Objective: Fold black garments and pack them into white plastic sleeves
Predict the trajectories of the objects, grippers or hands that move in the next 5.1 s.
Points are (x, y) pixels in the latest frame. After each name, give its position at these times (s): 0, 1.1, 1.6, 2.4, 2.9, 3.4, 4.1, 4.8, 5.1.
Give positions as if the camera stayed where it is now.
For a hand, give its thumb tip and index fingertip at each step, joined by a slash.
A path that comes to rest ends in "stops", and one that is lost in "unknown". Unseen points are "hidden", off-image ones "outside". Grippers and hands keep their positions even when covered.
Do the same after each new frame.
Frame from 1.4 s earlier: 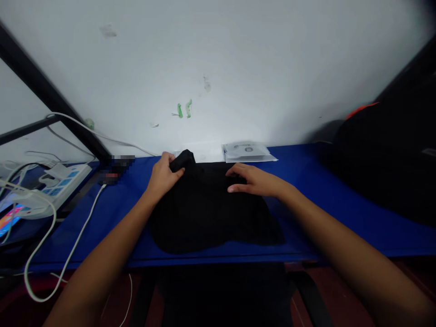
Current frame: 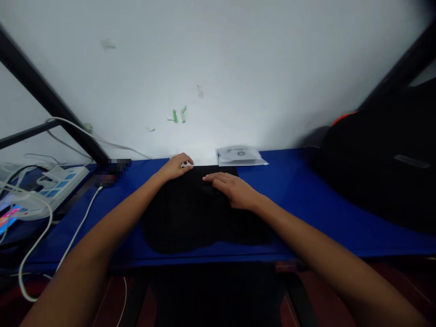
white plastic sleeve: (198, 158) hidden (198, 158) (189, 173) (185, 180) (184, 184) (186, 182) (197, 186) (210, 178)
right hand: (220, 197)/(207, 191) (223, 202)/(205, 193) (221, 200)/(200, 189) (213, 192)/(200, 185) (211, 183)/(203, 178) (214, 199)/(202, 183) (206, 190)/(199, 182) unknown

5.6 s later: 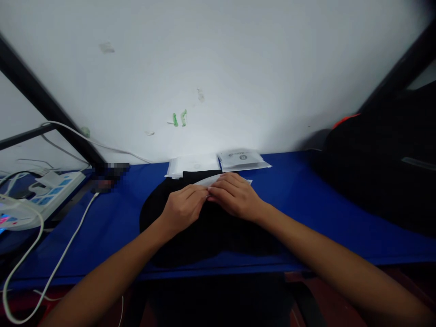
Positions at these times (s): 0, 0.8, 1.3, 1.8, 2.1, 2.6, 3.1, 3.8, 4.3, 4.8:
black garment: (208, 232) (208, 232) (208, 232) (208, 232) (208, 232) (208, 210) (209, 211) (210, 195) stops
white plastic sleeve: (217, 184) (216, 187) (240, 154) stops
left hand: (203, 195)/(212, 194) (203, 197)/(210, 196) (211, 201)/(212, 192) (211, 253)/(219, 217) (185, 254)/(201, 226) (173, 232)/(180, 230) (171, 203)/(169, 200) (191, 183)/(189, 178) (185, 181)/(188, 175) (191, 204)/(195, 205)
right hand: (212, 197)/(208, 192) (227, 189)/(215, 178) (254, 164)/(243, 152) (228, 189)/(219, 177) (243, 245)/(227, 222) (266, 250)/(260, 239) (251, 193)/(250, 197) (233, 184)/(231, 174) (232, 182)/(230, 176) (225, 187)/(217, 172)

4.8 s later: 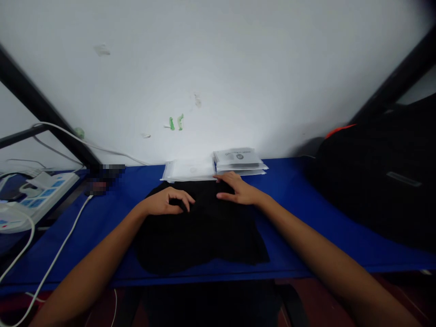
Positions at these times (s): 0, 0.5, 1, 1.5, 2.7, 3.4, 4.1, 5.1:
black garment: (204, 202) (205, 199) (201, 196) (198, 199) (185, 198) (198, 203) (215, 202) (218, 207)
left hand: (185, 211)/(189, 212) (188, 194)/(193, 192) (176, 201)/(178, 196) (166, 189)/(165, 186) unknown
right hand: (219, 194)/(212, 178) (226, 185)/(220, 182) (235, 208)/(240, 210) (227, 205)/(241, 210) (225, 222)/(216, 210) (223, 228)/(214, 213) (234, 205)/(222, 203) (236, 215)/(214, 206)

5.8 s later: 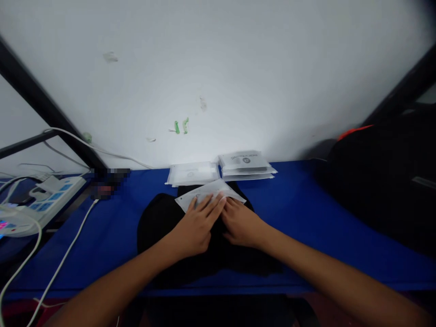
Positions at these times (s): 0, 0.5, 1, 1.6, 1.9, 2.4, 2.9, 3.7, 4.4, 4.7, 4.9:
black garment: (220, 218) (220, 205) hidden hidden hidden hidden hidden hidden hidden hidden hidden
black garment: hidden hidden hidden (216, 242) (216, 242) (216, 242) (216, 242) (206, 236) (211, 224) (212, 212) (211, 208)
white plastic sleeve: (208, 195) (216, 195) (227, 197) (216, 189) (218, 205) (241, 155) (247, 156) stops
left hand: (203, 232)/(228, 200) (208, 211)/(214, 206) (211, 216)/(217, 220) (190, 198)/(199, 200) (201, 215)/(212, 219) (191, 259)/(197, 241) (186, 284)/(199, 240) (160, 233)/(163, 234) (180, 200)/(178, 192) (191, 196)/(189, 189) (187, 194)/(186, 193)
right hand: (222, 225)/(212, 206) (225, 208)/(220, 198) (217, 221)/(215, 221) (243, 188)/(240, 189) (236, 208)/(224, 191) (258, 165)/(247, 150) (240, 194)/(235, 173) (262, 261)/(255, 254) (242, 194)/(237, 190) (235, 189)/(233, 186) (235, 187)/(233, 188)

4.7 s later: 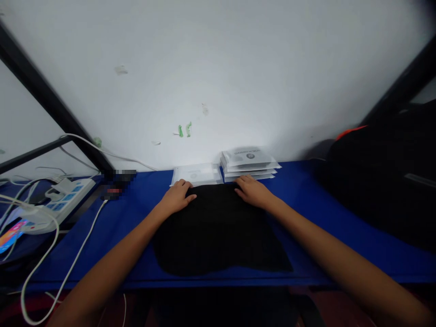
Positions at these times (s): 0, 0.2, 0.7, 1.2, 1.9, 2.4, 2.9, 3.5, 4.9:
black garment: (215, 209) (214, 205) (207, 210) (204, 204) (204, 204) (199, 200) (213, 202) (210, 201) (219, 209)
left hand: (195, 195)/(193, 189) (191, 194)/(190, 193) (181, 206)/(182, 201) (170, 188)/(171, 185) (173, 210)/(172, 200) (165, 186)/(158, 178) (198, 203)/(199, 196) (189, 199)/(180, 197) (216, 215)/(218, 207)
right hand: (236, 189)/(234, 186) (237, 187)/(235, 187) (242, 210)/(243, 212) (239, 207)/(241, 206) (240, 205)/(241, 203) (235, 206)/(234, 201) (233, 212)/(231, 204) (234, 211)/(232, 204) (231, 220)/(222, 209)

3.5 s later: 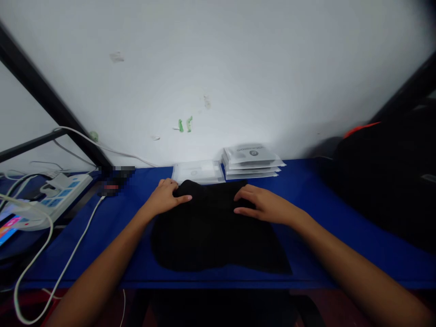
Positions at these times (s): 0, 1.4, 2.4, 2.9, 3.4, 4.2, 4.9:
black garment: (211, 200) (221, 210) (210, 217) (221, 219) hidden hidden hidden
white plastic sleeve: (198, 172) (198, 172) (225, 187) (209, 191) (225, 198) (232, 195) (222, 186)
left hand: (189, 197)/(180, 194) (217, 215)/(219, 207) (213, 216)/(223, 194) (204, 228)/(229, 196) (218, 234)/(239, 204) (217, 216)/(227, 216) (195, 191)/(201, 193)
right hand: (236, 211)/(234, 203) (233, 220)/(224, 208) (237, 221)/(217, 214) (224, 211)/(216, 200) unknown

